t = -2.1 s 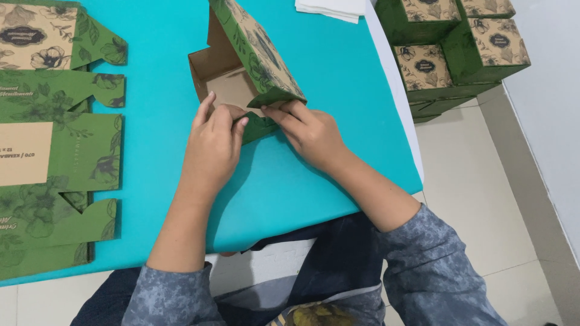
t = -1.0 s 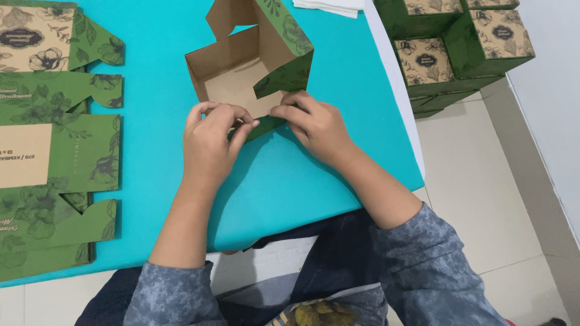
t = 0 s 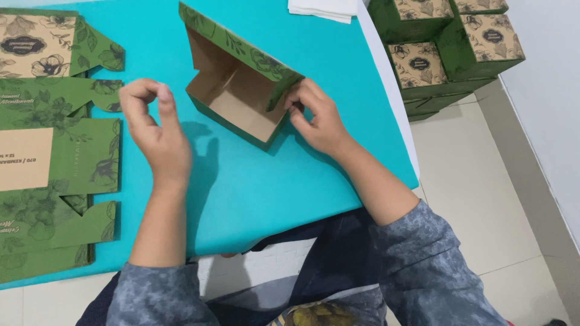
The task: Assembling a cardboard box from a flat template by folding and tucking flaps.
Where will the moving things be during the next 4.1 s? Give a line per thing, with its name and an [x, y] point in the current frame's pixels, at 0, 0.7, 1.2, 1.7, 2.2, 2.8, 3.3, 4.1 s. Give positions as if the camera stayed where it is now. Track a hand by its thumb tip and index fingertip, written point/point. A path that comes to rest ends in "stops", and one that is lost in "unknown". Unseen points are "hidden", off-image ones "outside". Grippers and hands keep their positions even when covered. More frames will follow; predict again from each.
green and tan floral cardboard box: [243, 86] [270, 98] [275, 92] [272, 93] [273, 97] [273, 100] [274, 105] [274, 107]
left hand: [160, 91]/[167, 91] [235, 108]/[212, 61] [247, 107]/[214, 60] [233, 105]/[210, 62] [230, 110]/[209, 65] [228, 113]/[208, 67] [237, 114]/[210, 68] [244, 117]/[210, 71]
right hand: [290, 105]/[286, 107] [293, 97]/[308, 92] [322, 78]/[331, 89] [327, 74]/[337, 89] [329, 81]/[339, 96] [325, 93]/[334, 107] [318, 105]/[334, 119] [317, 106]/[332, 119]

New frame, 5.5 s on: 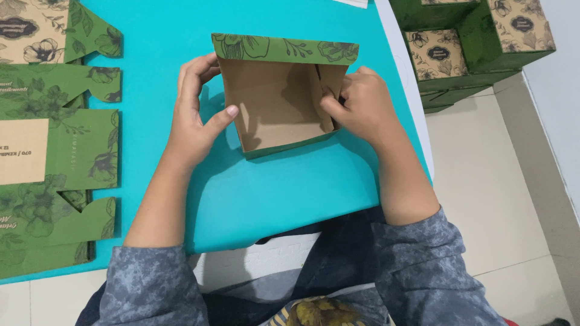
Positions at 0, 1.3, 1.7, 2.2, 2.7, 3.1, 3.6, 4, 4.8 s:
left hand: [238, 107]/[217, 54] [255, 103]/[214, 55] [245, 106]/[216, 53] [234, 106]/[215, 56] [217, 115]/[209, 52] [227, 113]/[220, 63] [244, 158]/[223, 83] [244, 139]/[237, 124] [246, 147]/[240, 145]
right hand: [331, 97]/[347, 110] [328, 97]/[344, 108] [329, 97]/[346, 110] [329, 97]/[346, 110] [330, 98]/[347, 112] [332, 88]/[339, 39] [342, 133]/[334, 78] [340, 125]/[343, 119] [338, 131]/[339, 130]

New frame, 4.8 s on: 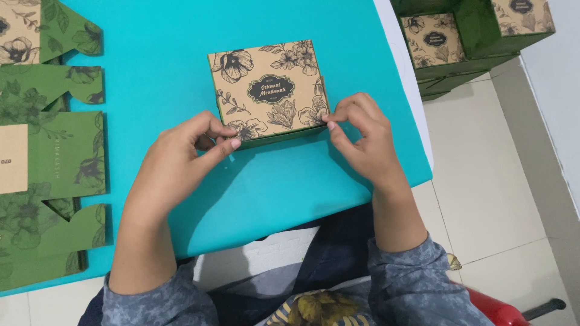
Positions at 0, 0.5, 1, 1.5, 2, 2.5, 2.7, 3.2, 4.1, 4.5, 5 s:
green and tan floral cardboard box: [269, 93] [273, 71] [398, 26] [457, 41] [458, 34] [451, 33] [454, 32] [455, 13] stops
flat green cardboard box template: [16, 125] [16, 125] [16, 125] [16, 125] [16, 125] [16, 125] [16, 125] [16, 125] outside outside [221, 45]
left hand: [235, 145]/[229, 142] [247, 136]/[229, 117] [280, 154]/[278, 110] [291, 153]/[296, 124] [295, 153]/[298, 124] [294, 154]/[297, 126] [295, 155]/[297, 126] [246, 160]/[247, 131] outside outside [226, 145]/[213, 127]
right hand: [330, 125]/[331, 124] [329, 120]/[334, 86] [427, 70]/[448, 50] [479, 60]/[476, 71] [475, 52]/[468, 60] [471, 52]/[466, 63] [477, 50]/[465, 56] [317, 72]/[326, 10] [174, 116]/[143, 81] [210, 87]/[200, 49] [300, 59]/[298, 14]

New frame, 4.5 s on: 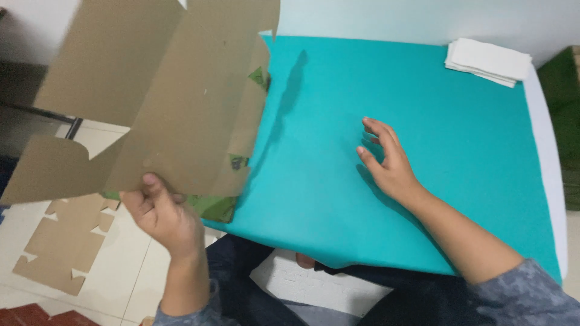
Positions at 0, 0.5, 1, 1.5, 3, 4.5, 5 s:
flat green cardboard box template: [168, 95] [371, 117] [377, 124] [383, 121] [388, 124] [397, 121] [384, 129]
left hand: [145, 179]/[151, 171] [356, 195]/[347, 177] [355, 245]/[360, 230] [358, 198]/[358, 166] [359, 178]/[363, 149] [345, 135]/[340, 128] [345, 147]/[335, 100]
right hand: [359, 148]/[362, 120] [437, 140]/[445, 104] [431, 157]/[444, 115] [405, 208]/[399, 173] [366, 220]/[371, 176] [465, 97]/[471, 75] [379, 177]/[383, 143]

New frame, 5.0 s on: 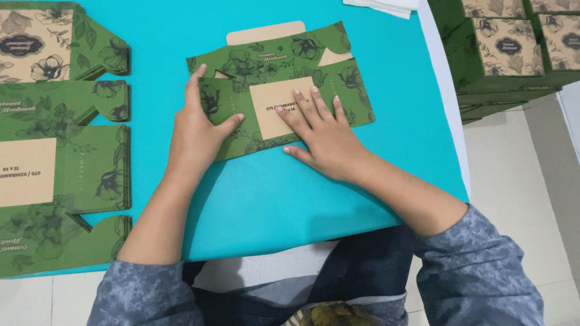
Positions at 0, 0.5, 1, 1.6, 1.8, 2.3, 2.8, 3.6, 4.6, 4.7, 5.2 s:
flat green cardboard box template: [279, 91] [286, 89] [287, 87] [284, 87] [283, 86] [290, 93] [296, 81] [295, 81] [293, 83] [293, 82] [320, 54]
left hand: [237, 123]/[202, 66] [235, 109]/[218, 58] [269, 133]/[261, 97] [264, 140]/[250, 109] [265, 145]/[251, 110] [244, 158]/[201, 91] [237, 135]/[209, 76] [236, 126]/[245, 95] [273, 142]/[274, 114] [274, 144]/[272, 112] [254, 116]/[237, 75]
right hand: [286, 149]/[281, 107] [281, 174]/[286, 131] [293, 170]/[291, 129] [337, 155]/[333, 123] [341, 152]/[335, 119] [364, 123]/[372, 111] [378, 79]/[373, 73] [315, 127]/[303, 98] [353, 144]/[338, 135] [365, 100]/[371, 66] [402, 39]/[394, 30]

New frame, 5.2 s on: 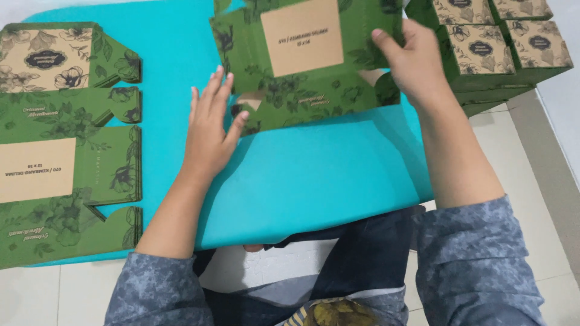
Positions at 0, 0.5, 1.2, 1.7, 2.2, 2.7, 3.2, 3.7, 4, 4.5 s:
flat green cardboard box template: [306, 54] [266, 106] [275, 114] [283, 108] [290, 105] [285, 107] [283, 109] [278, 101] stops
left hand: [247, 114]/[231, 77] [188, 166]/[131, 106] [187, 171]/[206, 160] [202, 142]/[171, 97] [204, 144]/[200, 121] [207, 150]/[206, 138] [226, 166]/[220, 153] [217, 145]/[209, 132] [226, 148]/[220, 132] [230, 147]/[224, 133]
right hand: [380, 37]/[373, 30] [286, 162]/[276, 141] [282, 140]/[277, 129] [275, 133]/[264, 116] [227, 151]/[223, 148] [264, 146]/[250, 140] [308, 121]/[295, 110] [299, 117]/[283, 89] [263, 167]/[248, 149] [301, 161]/[291, 143]

